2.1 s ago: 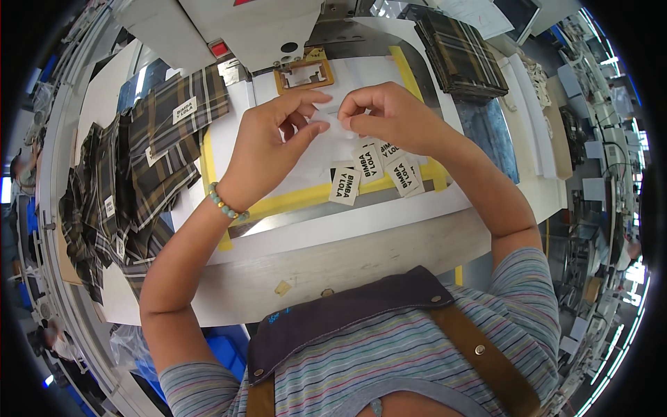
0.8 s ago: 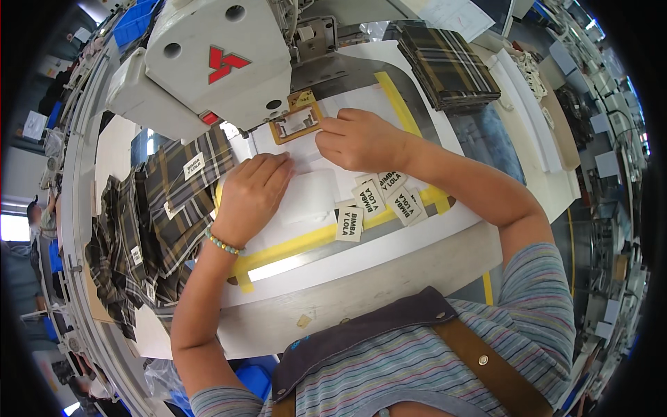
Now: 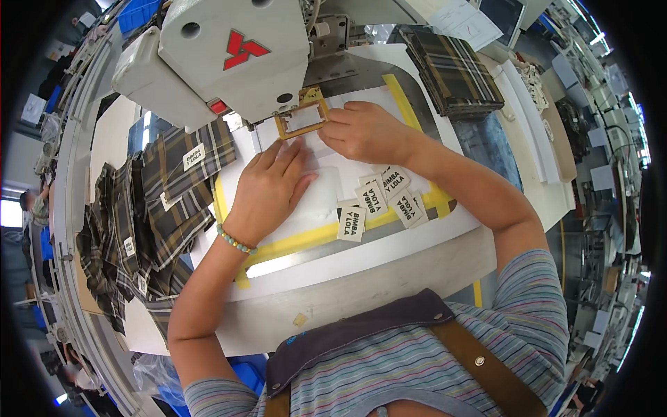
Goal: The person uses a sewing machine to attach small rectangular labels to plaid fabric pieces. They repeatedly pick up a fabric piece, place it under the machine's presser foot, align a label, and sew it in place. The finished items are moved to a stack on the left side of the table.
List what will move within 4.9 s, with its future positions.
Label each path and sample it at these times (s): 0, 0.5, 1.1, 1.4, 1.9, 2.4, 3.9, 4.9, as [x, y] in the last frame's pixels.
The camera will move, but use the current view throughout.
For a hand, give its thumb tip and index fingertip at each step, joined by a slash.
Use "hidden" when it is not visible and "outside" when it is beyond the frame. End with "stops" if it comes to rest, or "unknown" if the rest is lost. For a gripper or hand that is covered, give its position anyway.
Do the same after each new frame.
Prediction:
thin white backing sheet: [307, 138] [305, 127] [306, 125] [306, 124] [305, 122] [305, 122] hidden hidden
plaid fabric piece: [455, 69] [455, 69] [455, 69] [455, 69] [455, 69] [454, 68] [303, 123] [305, 128]
left hand: [308, 176]/[303, 147] [318, 186]/[306, 140] [324, 180]/[308, 134] [324, 180]/[308, 133] [318, 178]/[304, 130] [331, 216]/[323, 160] [270, 169]/[278, 154] [267, 195]/[274, 164]
right hand: [339, 141]/[331, 137] [331, 164]/[326, 137] [326, 162]/[325, 137] [325, 161]/[325, 138] [402, 95]/[402, 82] [462, 91]/[462, 89] [354, 144]/[350, 139] [367, 164]/[354, 136]

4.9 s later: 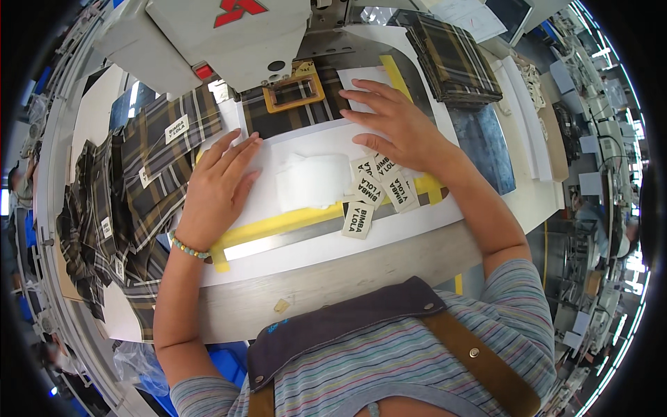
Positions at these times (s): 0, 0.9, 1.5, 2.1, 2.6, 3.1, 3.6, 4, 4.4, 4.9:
Bimba y Lola label: [384, 164] [380, 170] [328, 147] [311, 90] [295, 97] [294, 97] [286, 100] stops
left hand: [249, 173]/[259, 139] [244, 170]/[252, 141] [323, 155]/[320, 147] [271, 135]/[274, 118] [284, 145]/[289, 111] [285, 144]/[290, 108] [274, 136]/[274, 108] [261, 136]/[259, 110] stops
right hand: [357, 144]/[345, 114] [367, 179]/[366, 171] [338, 141]/[329, 124] [321, 85]/[319, 83] [304, 87]/[303, 83] [325, 95]/[311, 90] [309, 112]/[288, 106] stops

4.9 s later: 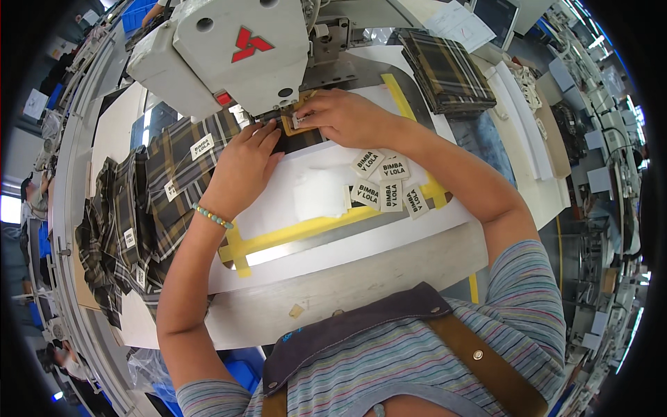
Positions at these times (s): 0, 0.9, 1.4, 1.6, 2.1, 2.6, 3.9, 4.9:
plaid fabric piece: [300, 132] [300, 132] [300, 132] [300, 132] [300, 132] [300, 132] [307, 120] [219, 147]
Bimba y Lola label: [299, 120] [305, 109] [298, 121] [297, 121] [295, 121] [290, 116] [305, 118] [214, 159]
left hand: [276, 156]/[275, 131] [256, 173]/[267, 152] [291, 154]/[297, 125] [289, 151]/[295, 125] [285, 151]/[293, 128] [281, 143]/[289, 121] [271, 137]/[262, 129] [203, 162]/[198, 134]
right hand: [321, 127]/[305, 125] [367, 89]/[353, 78] [368, 92]/[360, 87] [368, 94]/[362, 89] [367, 94]/[361, 88] [366, 97]/[359, 92] [334, 145]/[345, 129] [332, 147]/[333, 141]

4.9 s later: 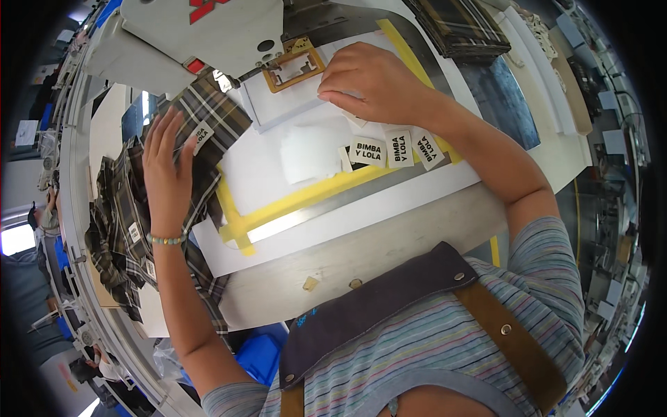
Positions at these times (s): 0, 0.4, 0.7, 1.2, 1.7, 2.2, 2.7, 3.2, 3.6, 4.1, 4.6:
plaid fabric piece: [203, 123] [184, 137] [177, 146] stops
Bimba y Lola label: [201, 137] [190, 146] [182, 153] stops
thin white backing sheet: [311, 152] [312, 149] [301, 135] [308, 136] [316, 98] [306, 74] [301, 78] [298, 74] stops
left hand: [190, 141]/[180, 114] [202, 146]/[185, 118] [265, 133]/[259, 109] [297, 124]/[289, 132] [293, 124]/[286, 106] [321, 142]/[308, 102] [313, 137]/[300, 99] [314, 137]/[299, 98] [328, 135]/[300, 87] [326, 130]/[298, 83] [328, 144]/[317, 102]
right hand: [327, 103]/[328, 96] [322, 149]/[317, 130] [320, 137]/[322, 128] [319, 117]/[318, 108] [342, 88]/[342, 80] [328, 59]/[327, 52] [339, 116]/[320, 85] [332, 111]/[316, 83] [329, 112]/[316, 83] [341, 91]/[336, 71] [371, 111]/[366, 91]

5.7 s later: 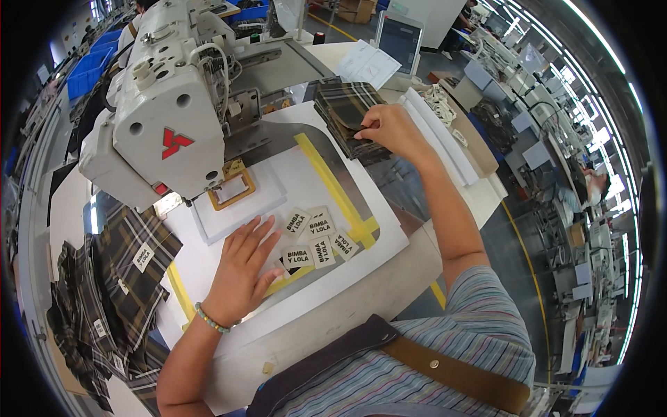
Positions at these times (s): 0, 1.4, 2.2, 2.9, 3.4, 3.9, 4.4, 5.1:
plaid fabric piece: [354, 115] [283, 168] [237, 199] [232, 200] [227, 200] [229, 208] stops
Bimba y Lola label: [296, 223] [296, 223] [296, 223] [296, 223] [296, 223] [296, 223] [292, 226] [238, 187]
left hand: [282, 273]/[277, 232] [261, 209]/[264, 204] [204, 254]/[208, 233] [207, 260]/[208, 237] [216, 263]/[215, 240] [212, 262]/[211, 239] [207, 260]/[208, 244] [231, 230]/[231, 220]
right hand: [359, 134]/[365, 129] [322, 191]/[317, 188] [294, 189]/[286, 178] [289, 220]/[271, 194] [294, 217]/[277, 197] [293, 202]/[279, 186] [301, 216]/[299, 209] [239, 173]/[241, 173]

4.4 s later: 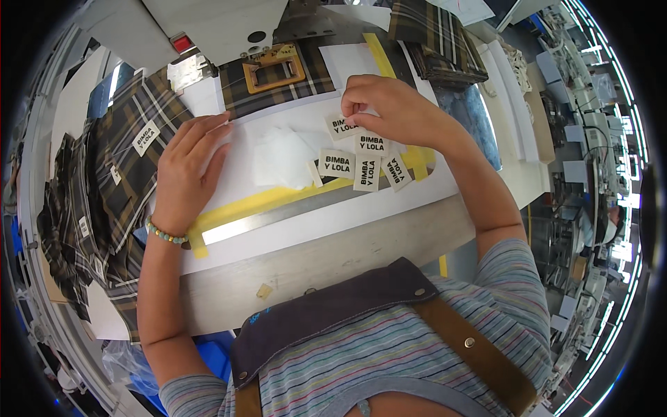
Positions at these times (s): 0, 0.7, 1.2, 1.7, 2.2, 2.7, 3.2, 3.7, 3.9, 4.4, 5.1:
Bimba y Lola label: [342, 125] [283, 70] [275, 74] [275, 73] [264, 76] [264, 76] [262, 77] [264, 77] [264, 78] [264, 80] [271, 65]
left hand: [222, 148]/[227, 128] [260, 116]/[264, 104] [261, 117]/[265, 95] [267, 119]/[268, 84] [252, 111]/[254, 84] [241, 113]/[243, 85] [238, 117]/[240, 94] [238, 117]/[238, 92] [236, 117]/[237, 93] [234, 116]/[236, 92] [183, 137]/[191, 111]
right hand: [352, 119]/[350, 112] [286, 56]/[287, 58] [280, 63]/[282, 63] [314, 68]/[296, 65] [295, 89]/[272, 82] [293, 86]/[271, 83] [290, 89]/[271, 82] [293, 86]/[267, 83] [291, 87]/[266, 84] [293, 89]/[268, 84] [328, 34]/[309, 22]

